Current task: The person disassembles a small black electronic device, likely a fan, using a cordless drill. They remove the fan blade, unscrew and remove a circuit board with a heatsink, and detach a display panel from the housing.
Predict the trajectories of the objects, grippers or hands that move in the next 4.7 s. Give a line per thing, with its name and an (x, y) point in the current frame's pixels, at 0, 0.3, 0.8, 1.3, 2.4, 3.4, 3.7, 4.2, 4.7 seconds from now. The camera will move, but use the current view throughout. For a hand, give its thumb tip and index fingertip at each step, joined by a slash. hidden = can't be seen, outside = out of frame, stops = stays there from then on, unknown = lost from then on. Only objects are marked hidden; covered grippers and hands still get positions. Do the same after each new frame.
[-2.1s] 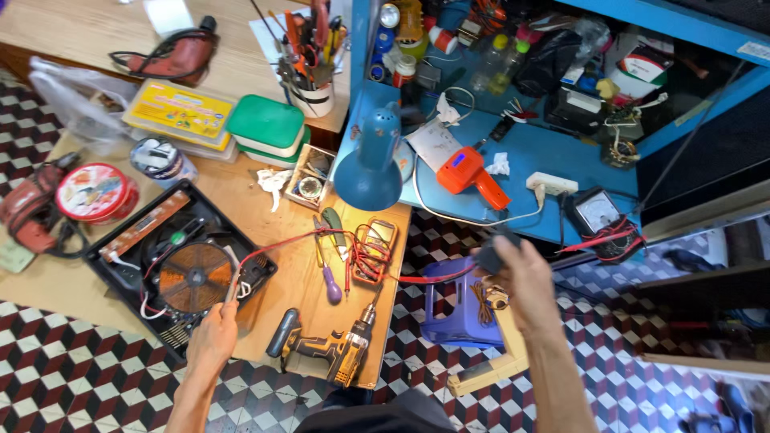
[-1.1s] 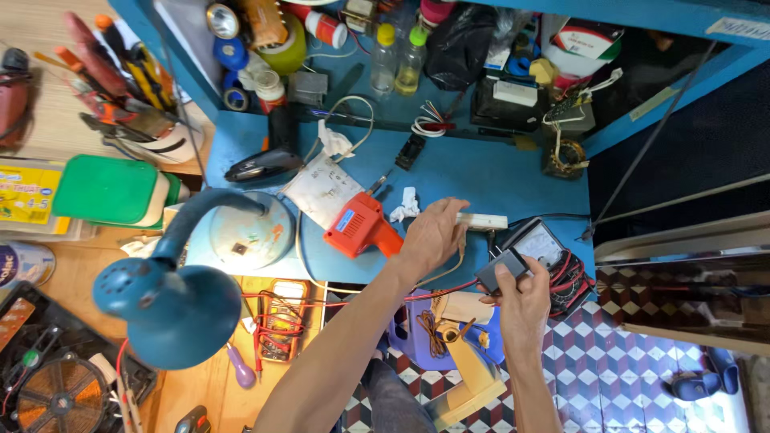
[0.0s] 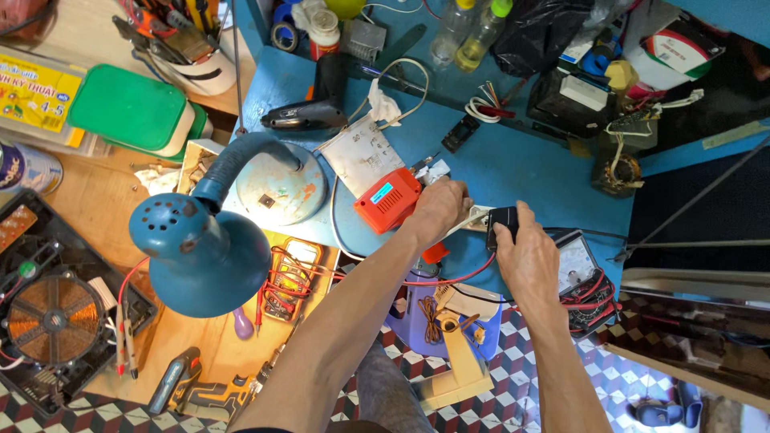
black power adapter with red and black leads: (503, 224) (501, 220) (512, 206) (459, 295) hidden hidden hidden hidden hidden
pair of test probes: (125, 340) (125, 340) (125, 340) (125, 340) (51, 368) (0, 245) stops
white power strip: (478, 218) (479, 218) (491, 207) (439, 271) hidden hidden hidden hidden hidden
yellow and black cordless drill: (220, 392) (220, 392) (220, 392) (220, 392) (220, 392) (220, 392) (220, 392) (166, 379) outside
black induction cooker housing: (54, 307) (54, 307) (54, 307) (54, 307) (54, 307) (54, 307) (54, 307) (54, 307) (46, 270)
left hand: (473, 201)/(464, 200) (474, 201)/(464, 199) (488, 194)/(474, 191) (287, 430)/(290, 410) outside outside outside outside outside
right hand: (500, 225)/(522, 204) (495, 224)/(520, 200) (498, 218)/(515, 207) (406, 288)/(426, 277) (50, 335)/(64, 345) (168, 308)/(173, 309) (178, 358)/(175, 368) (177, 360)/(183, 361) outside

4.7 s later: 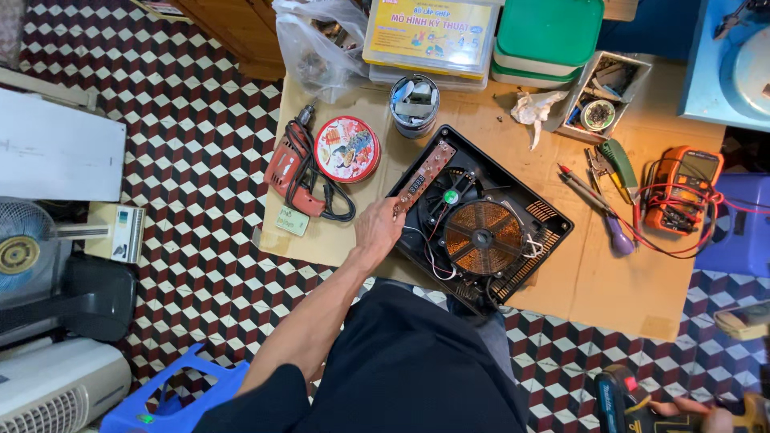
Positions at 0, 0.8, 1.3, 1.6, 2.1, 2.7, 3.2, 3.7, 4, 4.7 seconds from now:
yellow and black cordless drill: (674, 411) (559, 343) (544, 281) (546, 279) (537, 253) (537, 222) (535, 237) (527, 261) (547, 327) (516, 366)
black induction cooker housing: (479, 220) (478, 232) (473, 229) (470, 229) (467, 226) (462, 216) (456, 221) (461, 219) (469, 216) (471, 215)
left hand: (402, 217)/(396, 203) (416, 223)/(401, 187) (433, 244)/(432, 238) (434, 246)/(433, 237) (429, 256)/(430, 249) (416, 203)/(420, 197) (473, 204)/(480, 197) (484, 201)/(487, 196) (489, 200)/(488, 195) (478, 233)/(483, 230)
right hand: (656, 370)/(662, 366) (527, 304)/(540, 304) (517, 255)/(530, 251) (516, 253)/(530, 250) (506, 237)/(524, 234) (497, 213)/(518, 206) (492, 219)/(511, 206) (502, 224)/(521, 217) (526, 281)/(536, 280) (502, 332)/(508, 336)

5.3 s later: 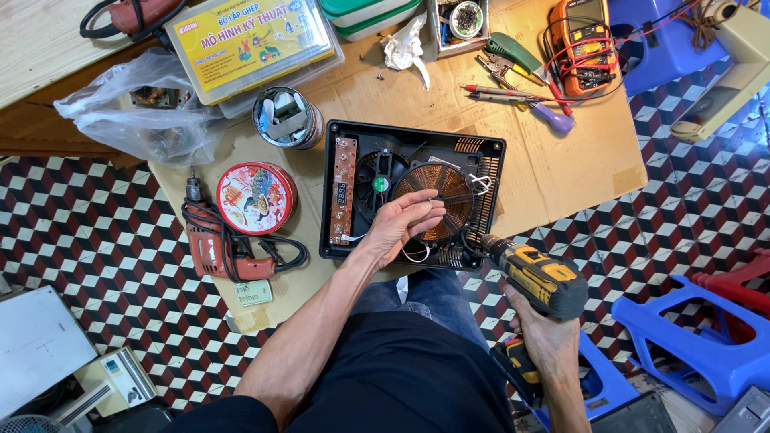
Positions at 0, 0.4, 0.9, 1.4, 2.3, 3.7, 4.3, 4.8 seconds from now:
yellow and black cordless drill: (537, 291) (541, 292) (530, 294) (533, 294) (542, 300) (459, 274) (426, 276) (433, 279)
left hand: (427, 204)/(435, 193) (431, 207)/(437, 199) (435, 219)/(439, 207) (440, 223)/(438, 215) (464, 233)/(470, 216) (398, 229)/(394, 222) (396, 233)/(396, 231) (399, 237)/(396, 235)
right hand: (506, 291)/(514, 285) (509, 287)/(515, 282) (505, 297)/(512, 286) (503, 296)/(506, 295) (508, 299)/(510, 300) (444, 295)/(451, 280) (422, 296)/(436, 247) (418, 294)/(440, 246)

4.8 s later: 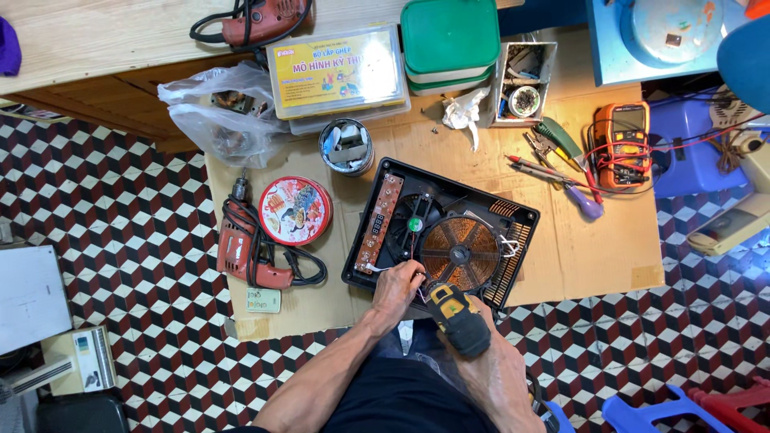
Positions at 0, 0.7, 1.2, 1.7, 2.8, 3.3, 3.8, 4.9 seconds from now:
yellow and black cordless drill: (458, 321) (575, 330) (638, 295) (624, 269) (606, 234) stops
round copper induction coil: (460, 254) (460, 254) (460, 254) (460, 254) (456, 258) (450, 257) (474, 241) (478, 244)
left hand: (423, 273)/(420, 271) (429, 263)/(423, 259) (423, 125)/(422, 123) (408, 168)/(407, 162) (400, 278)/(397, 263) (384, 296)/(382, 284) (411, 281)/(410, 271) (456, 251)/(459, 246)
right hand: (440, 333)/(468, 292) (536, 343)/(553, 316) (622, 291)/(616, 281) (615, 259)/(597, 254) (486, 270)/(486, 261) (486, 266)/(482, 266) (506, 260)/(500, 259) (506, 261)/(498, 256)

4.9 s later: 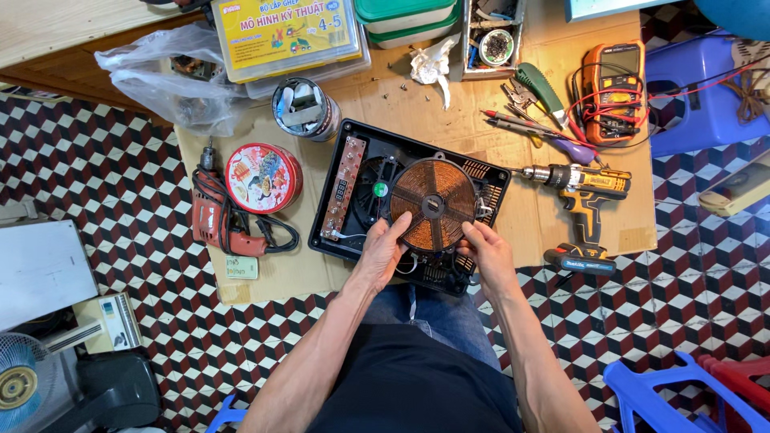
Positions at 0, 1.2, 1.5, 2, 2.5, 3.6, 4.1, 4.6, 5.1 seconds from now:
round copper induction coil: (432, 206) (553, 226) (552, 225) (548, 229) (545, 237) (518, 235) (504, 251) (530, 245) (551, 225)
circuit board with heatsink: hidden (433, 222) (432, 220) (429, 220) (426, 221) (394, 225) (396, 240) (404, 230) (415, 223)
left hand: (407, 213)/(415, 208) (416, 235)/(405, 202) (422, 231)/(405, 202) (430, 231)/(402, 202) (427, 226)/(402, 202) (399, 232)/(367, 213) (403, 245)/(378, 226) (399, 229)/(394, 220) (406, 217)/(403, 210)
right hand: (468, 224)/(464, 220) (587, 230)/(580, 214) (585, 230)/(574, 216) (577, 235)/(568, 220) (572, 245)/(565, 229) (547, 244)/(532, 230) (527, 262)/(515, 247) (558, 253)/(544, 239) (579, 231)/(568, 216)

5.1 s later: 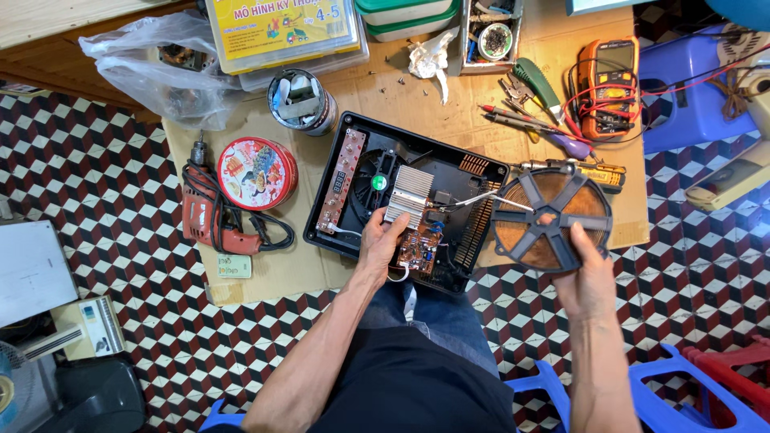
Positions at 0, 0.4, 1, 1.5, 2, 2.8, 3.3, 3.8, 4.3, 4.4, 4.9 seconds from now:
yellow and black cordless drill: (590, 178) (590, 178) (590, 178) (590, 178) (597, 208) (604, 188) (583, 184) (579, 182) (589, 173) (587, 175) (587, 168)
round copper induction coil: (549, 219) (566, 141) (538, 118) (527, 113) stops
circuit board with heatsink: (414, 221) (432, 200) (437, 185) (442, 183) stops
left hand: (405, 216)/(401, 208) (423, 200)/(418, 195) (428, 182)/(420, 180) (436, 173)/(418, 179) (442, 172)/(439, 180) (451, 177)/(450, 175) (450, 178)/(451, 176) (450, 177)/(450, 175) (453, 178)/(451, 174) (453, 178)/(451, 175) (446, 159)/(443, 170)
right hand: (577, 224)/(564, 210) (595, 132)/(588, 120) (570, 97)/(564, 100) (573, 212)/(586, 210) (569, 238)/(572, 240) (553, 221)/(550, 218) (531, 217)/(532, 219) (529, 214)/(530, 217) (538, 208)/(535, 210) stops

